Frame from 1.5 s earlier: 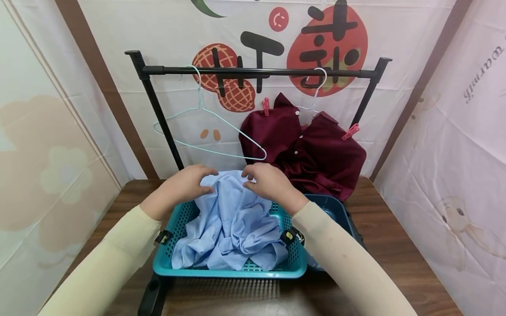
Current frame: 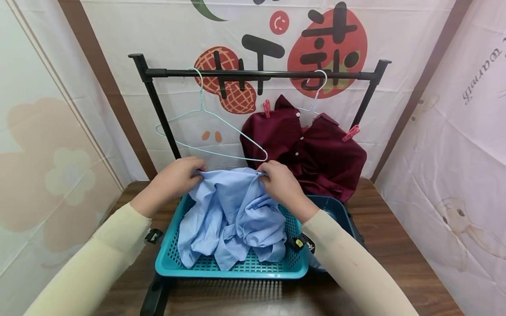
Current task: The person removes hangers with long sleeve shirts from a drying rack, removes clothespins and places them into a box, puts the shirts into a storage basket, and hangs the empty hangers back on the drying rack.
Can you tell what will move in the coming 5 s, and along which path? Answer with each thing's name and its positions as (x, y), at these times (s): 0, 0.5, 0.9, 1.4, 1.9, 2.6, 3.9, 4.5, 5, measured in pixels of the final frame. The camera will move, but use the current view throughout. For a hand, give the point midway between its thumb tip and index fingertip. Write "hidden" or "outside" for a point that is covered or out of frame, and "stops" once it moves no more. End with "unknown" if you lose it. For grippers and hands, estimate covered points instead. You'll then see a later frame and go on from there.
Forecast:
light blue shirt: (232, 218) (236, 222) (235, 220) (237, 219) (235, 225) (234, 226) (243, 245) (241, 242) (237, 242)
left hand: (194, 175) (190, 205) (193, 235) (207, 242) (215, 220) (199, 187) (219, 247) (220, 237) (219, 213)
right hand: (249, 175) (251, 204) (251, 240) (252, 241) (238, 217) (255, 198) (258, 243) (253, 238) (248, 230)

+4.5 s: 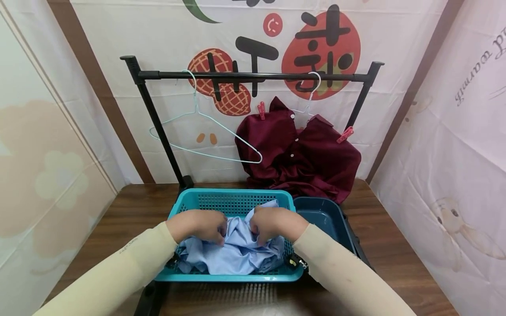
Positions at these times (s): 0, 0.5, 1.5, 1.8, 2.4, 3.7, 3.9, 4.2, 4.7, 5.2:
left hand: (215, 240) (213, 216) (188, 181) (175, 167) (156, 144) (156, 136) (156, 137) stops
right hand: (247, 241) (242, 233) (251, 228) (257, 224) (265, 223) (266, 221) (270, 215) (278, 204) (299, 191) (321, 176)

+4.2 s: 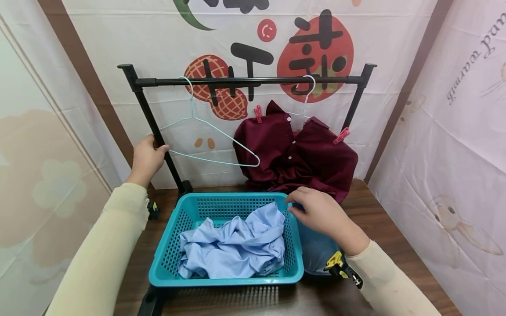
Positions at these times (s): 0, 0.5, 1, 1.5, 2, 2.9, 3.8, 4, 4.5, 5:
maroon shirt: (296, 158) (296, 158) (296, 158) (296, 158) (296, 158) (295, 157) (297, 149) (298, 150) (296, 157) (292, 168)
white hanger: (304, 111) (304, 111) (304, 111) (304, 111) (304, 111) (303, 112) (309, 102) (311, 101) (311, 113) (302, 130)
red clothespin: (342, 136) (342, 136) (342, 136) (342, 136) (342, 136) (342, 136) (349, 131) (352, 131) (352, 141) (346, 155)
red clothespin: (258, 114) (258, 114) (258, 114) (258, 114) (258, 114) (258, 114) (261, 103) (263, 102) (259, 111) (254, 129)
left hand: (154, 145) (155, 146) (155, 146) (155, 147) (156, 150) (157, 153) (157, 154) stops
right hand: (276, 206) (296, 192) (319, 177) (334, 162) (337, 152) (334, 145) (343, 139) (345, 140) (347, 148) (340, 163)

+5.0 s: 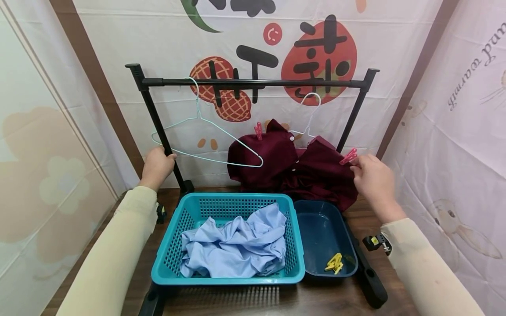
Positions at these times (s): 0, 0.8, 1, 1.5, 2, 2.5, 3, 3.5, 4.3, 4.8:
maroon shirt: (296, 169) (285, 182) (283, 183) (282, 184) (278, 185) (274, 176) (268, 171) (262, 178) (257, 190) (257, 191)
white hanger: (306, 132) (289, 162) (285, 170) (280, 181) (275, 176) (284, 143) (286, 126) (272, 142) (265, 160) (267, 162)
red clothespin: (349, 157) (334, 179) (332, 183) (333, 189) (333, 181) (347, 155) (349, 148) (330, 161) (319, 175) (320, 177)
red clothespin: (259, 131) (245, 165) (242, 176) (236, 184) (219, 186) (213, 154) (202, 138) (203, 153) (199, 174) (201, 175)
right hand: (342, 165) (329, 187) (327, 190) (326, 193) (329, 182) (342, 158) (343, 155) (324, 168) (312, 182) (314, 184)

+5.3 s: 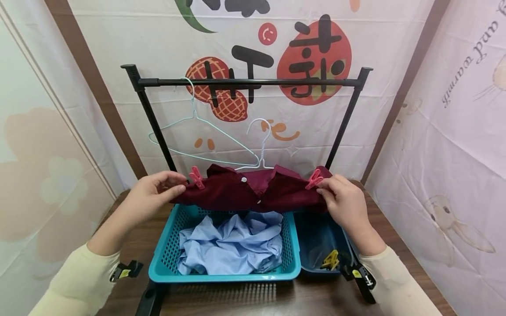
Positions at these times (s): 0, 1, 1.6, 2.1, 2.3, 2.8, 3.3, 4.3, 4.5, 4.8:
maroon shirt: (253, 191) (254, 198) (254, 200) (255, 202) (255, 202) (254, 202) (254, 203) (254, 204) (254, 202) (252, 200)
white hanger: (262, 165) (257, 178) (256, 182) (256, 188) (258, 188) (254, 187) (256, 191) (256, 192) (252, 188) (246, 180)
red clothespin: (315, 179) (310, 187) (310, 191) (312, 195) (311, 195) (309, 195) (308, 201) (312, 204) (317, 202) (326, 197)
red clothespin: (197, 177) (190, 198) (190, 205) (190, 210) (191, 210) (188, 208) (189, 209) (190, 210) (188, 208) (184, 206)
left hand: (176, 184) (175, 208) (176, 214) (177, 219) (177, 220) (174, 219) (174, 218) (175, 220) (173, 218) (171, 216)
right hand: (307, 187) (305, 195) (306, 198) (307, 202) (307, 202) (304, 202) (302, 199) (309, 198) (313, 196) (321, 193)

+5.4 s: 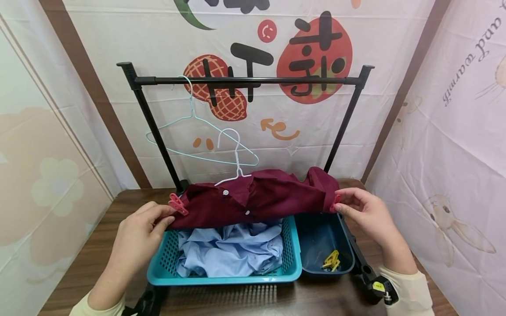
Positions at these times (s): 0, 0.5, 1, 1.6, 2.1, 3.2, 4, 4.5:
maroon shirt: (253, 198) (253, 198) (253, 198) (250, 199) (239, 203) (265, 196) (262, 197) (262, 198)
red clothespin: (336, 202) (335, 211) (319, 253) stops
right hand: (324, 200) (322, 211) (321, 207) (293, 208) (233, 208) (161, 196) (159, 204) (160, 208)

